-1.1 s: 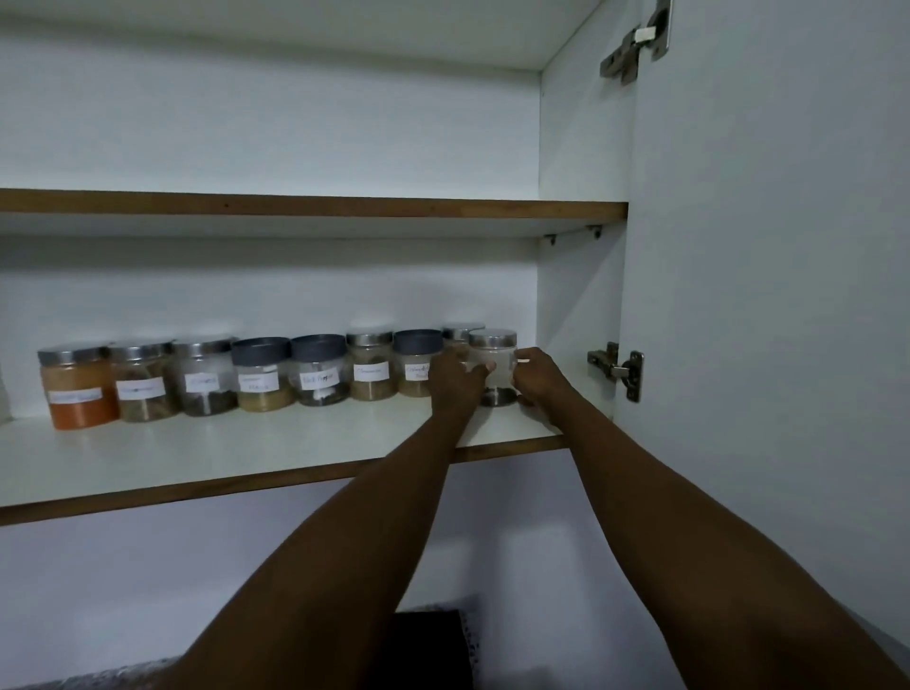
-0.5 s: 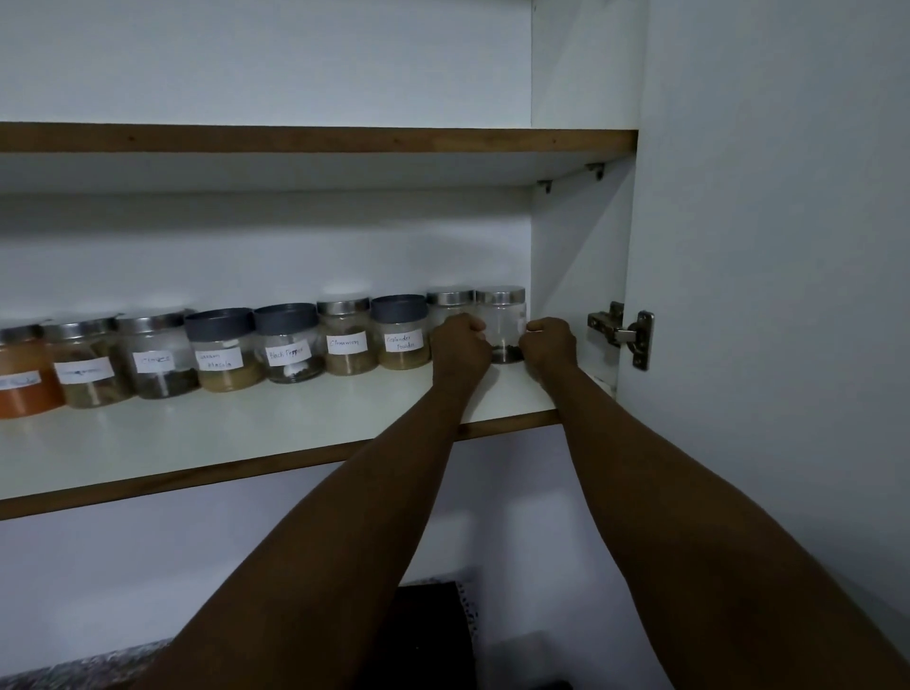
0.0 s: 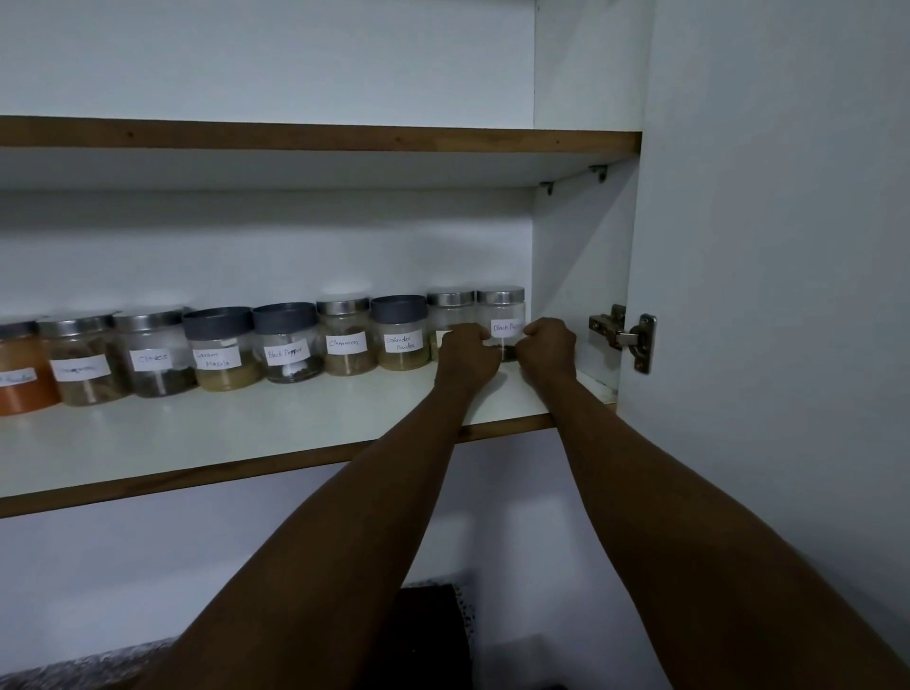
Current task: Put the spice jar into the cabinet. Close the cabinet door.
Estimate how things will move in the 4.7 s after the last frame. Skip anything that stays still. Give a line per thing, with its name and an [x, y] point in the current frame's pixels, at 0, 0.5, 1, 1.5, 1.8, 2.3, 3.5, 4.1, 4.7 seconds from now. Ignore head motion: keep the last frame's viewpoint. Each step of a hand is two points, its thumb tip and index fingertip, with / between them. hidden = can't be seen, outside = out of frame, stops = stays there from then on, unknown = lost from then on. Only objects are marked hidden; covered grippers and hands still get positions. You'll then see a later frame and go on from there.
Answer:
left hand: [488, 349]/[484, 334] [489, 355]/[493, 354] [484, 349]/[488, 353] [460, 392]/[467, 388] [333, 455]/[364, 408] unknown
right hand: [528, 349]/[526, 342] [524, 350]/[525, 343] [524, 351]/[527, 350] [511, 388]/[511, 384] [369, 430]/[357, 403] unknown

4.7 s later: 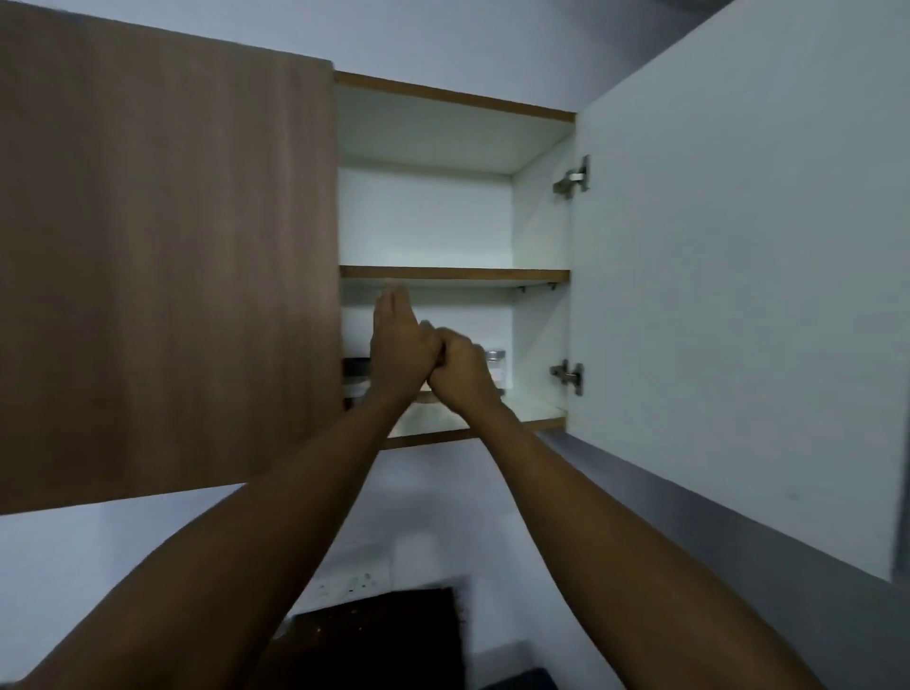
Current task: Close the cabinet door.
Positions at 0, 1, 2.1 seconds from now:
wood-grain cabinet door with white inside: [739, 282] [652, 287] [484, 267]
left hand: [426, 323]/[402, 284] [713, 250]/[667, 198] [362, 365]/[348, 321]
right hand: [434, 365]/[424, 357] [706, 321]/[696, 307] [357, 360]/[384, 305]

